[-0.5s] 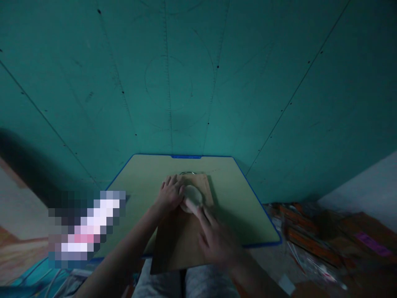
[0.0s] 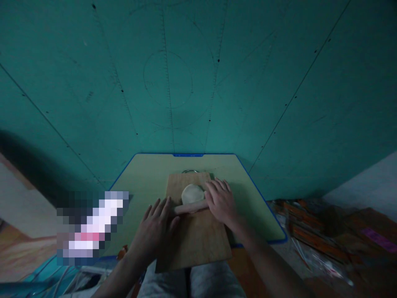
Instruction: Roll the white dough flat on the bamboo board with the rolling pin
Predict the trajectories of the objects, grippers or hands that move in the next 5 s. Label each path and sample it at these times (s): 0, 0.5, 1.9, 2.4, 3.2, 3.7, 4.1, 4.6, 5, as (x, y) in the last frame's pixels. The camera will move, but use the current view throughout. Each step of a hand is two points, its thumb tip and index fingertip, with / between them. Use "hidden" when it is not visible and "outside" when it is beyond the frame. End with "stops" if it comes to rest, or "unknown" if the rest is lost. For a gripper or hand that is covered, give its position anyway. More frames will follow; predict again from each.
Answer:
wooden rolling pin: (189, 208) (188, 196) (196, 203) (197, 187) (188, 200) (185, 205) (191, 213) (196, 208) (193, 201)
left hand: (176, 217)/(171, 200) (175, 195)/(171, 190) (189, 210)/(182, 192) (189, 173)/(188, 172) (177, 195)/(181, 181) (175, 226)/(172, 204) (174, 237)/(182, 216) (173, 215)/(180, 210) (183, 203)/(181, 189)
right hand: (205, 192)/(204, 183) (195, 168)/(195, 171) (209, 203)/(206, 193) (207, 172)/(207, 175) (201, 213)/(192, 196) (200, 188)/(194, 181) (204, 206)/(202, 195) (216, 208)/(210, 201) (206, 200)/(203, 189)

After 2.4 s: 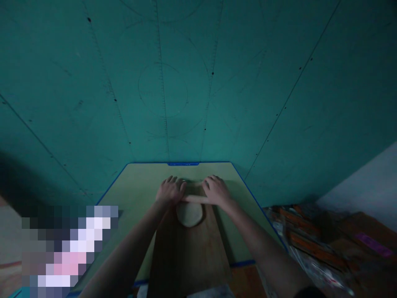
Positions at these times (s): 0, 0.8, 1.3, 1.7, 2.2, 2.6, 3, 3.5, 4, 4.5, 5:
wooden rolling pin: (194, 199) (184, 214) (180, 220) (187, 230) (192, 223) (189, 215) (190, 202) (188, 203) (193, 214) (189, 221) (161, 200)
left hand: (185, 184)/(183, 182) (172, 209)/(176, 193) (170, 245)/(167, 220) (168, 259)/(177, 233) (167, 233)/(175, 226) (178, 218)/(176, 202) (179, 195)/(176, 194) (181, 205)/(178, 199) (181, 216)/(184, 214) (170, 228)/(169, 225) (158, 210)/(153, 215)
right hand: (204, 183)/(204, 186) (198, 229)/(188, 211) (197, 200)/(190, 193) (201, 220)/(198, 209) (214, 223)/(207, 214) (203, 214)/(200, 202) (200, 193)/(201, 197) (196, 207)/(200, 201) (198, 220)/(199, 213) (203, 222)/(203, 211) (180, 201)/(183, 200)

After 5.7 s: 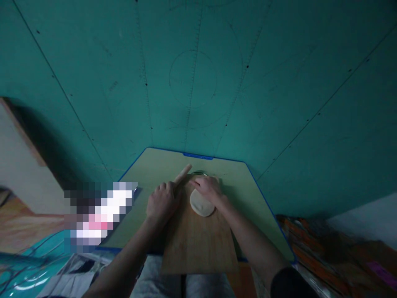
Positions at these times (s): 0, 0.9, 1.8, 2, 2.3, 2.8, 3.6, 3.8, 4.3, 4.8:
white dough: (202, 202) (201, 199) (200, 196) (200, 196) (199, 194) (203, 193) (210, 190) (212, 189) (220, 188) (227, 194)
left hand: (178, 190)/(172, 188) (177, 191)/(172, 189) (177, 192)/(173, 189) (177, 191)/(173, 189) (176, 191)/(172, 189) (177, 191)/(173, 189) (178, 190)/(174, 188) (178, 190)/(174, 189) (180, 191)/(176, 188) (191, 195)/(189, 180)
right hand: (190, 182)/(196, 187) (198, 207)/(197, 204) (198, 197)/(197, 194) (197, 207)/(194, 191) (196, 199)/(194, 196) (202, 188)/(200, 186) (213, 180)/(212, 182) (217, 179)/(216, 181) (228, 176)/(228, 179) (231, 176)/(231, 180)

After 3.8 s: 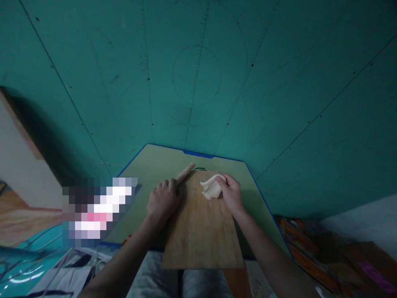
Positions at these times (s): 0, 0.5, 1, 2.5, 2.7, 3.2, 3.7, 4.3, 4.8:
wooden rolling pin: (176, 181) (179, 182) (176, 182) (154, 173) stops
white dough: (212, 187) (219, 186) (226, 192) (202, 210) (203, 213) (208, 199) (199, 199) (196, 202) (198, 192)
left hand: (178, 188)/(174, 186) (180, 188)/(175, 186) (191, 192)/(189, 178) (207, 210)/(195, 212) (209, 211)/(197, 212) (209, 193)/(203, 198) (183, 204)/(183, 196) (175, 204)/(179, 193) (181, 212)/(188, 205)
right hand: (217, 177)/(216, 179) (228, 174)/(227, 178) (232, 174)/(231, 179) (201, 213)/(204, 197) (203, 213)/(205, 202) (210, 194)/(207, 188) (209, 200)/(211, 189) (187, 216)/(190, 190) (198, 184)/(195, 187)

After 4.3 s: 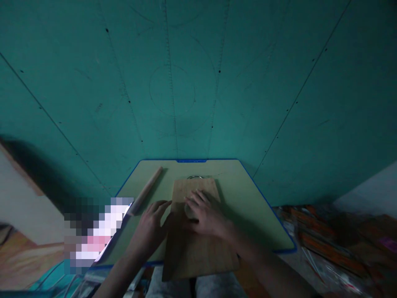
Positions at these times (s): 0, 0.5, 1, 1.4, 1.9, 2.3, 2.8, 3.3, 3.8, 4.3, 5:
white dough: (193, 209) (193, 198) (197, 197) (197, 200) (199, 200) (200, 199) (201, 190) (194, 204) (196, 202) (196, 204) (197, 205)
left hand: (171, 214)/(175, 203) (178, 221)/(184, 213) (192, 193)/(196, 189) (197, 206)/(196, 194) (198, 212)/(201, 196) (196, 204)/(199, 195) (202, 195)/(202, 194) (197, 199)/(202, 199) (200, 202)/(202, 193) (201, 200)/(199, 195) (200, 206)/(199, 197)
right hand: (186, 224)/(186, 197) (192, 190)/(190, 193) (199, 191)/(194, 185) (198, 214)/(196, 194) (202, 214)/(194, 196) (204, 204)/(197, 194) (201, 183)/(200, 181) (198, 214)/(186, 202) (195, 208)/(193, 188) (197, 214)/(193, 192) (194, 217)/(192, 192)

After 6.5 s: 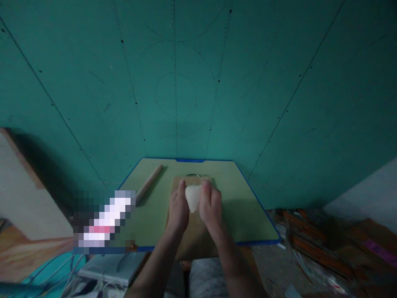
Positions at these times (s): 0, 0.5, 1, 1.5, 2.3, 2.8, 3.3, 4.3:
white dough: (194, 197) (192, 195) (194, 197) (198, 200) (193, 203) (191, 206) (191, 208) (194, 210)
left hand: (188, 179)/(192, 196) (186, 180)/(189, 195) (190, 179)/(191, 192) (186, 181)/(191, 195) (202, 208)/(196, 194) (196, 205)/(192, 194) (193, 208)/(191, 196) (203, 216)/(191, 212)
right hand: (204, 182)/(196, 188) (184, 206)/(189, 179) (183, 222)/(191, 182) (193, 208)/(194, 193) (195, 214)/(196, 192) (186, 216)/(191, 186) (191, 214)/(189, 196) (196, 214)/(196, 209)

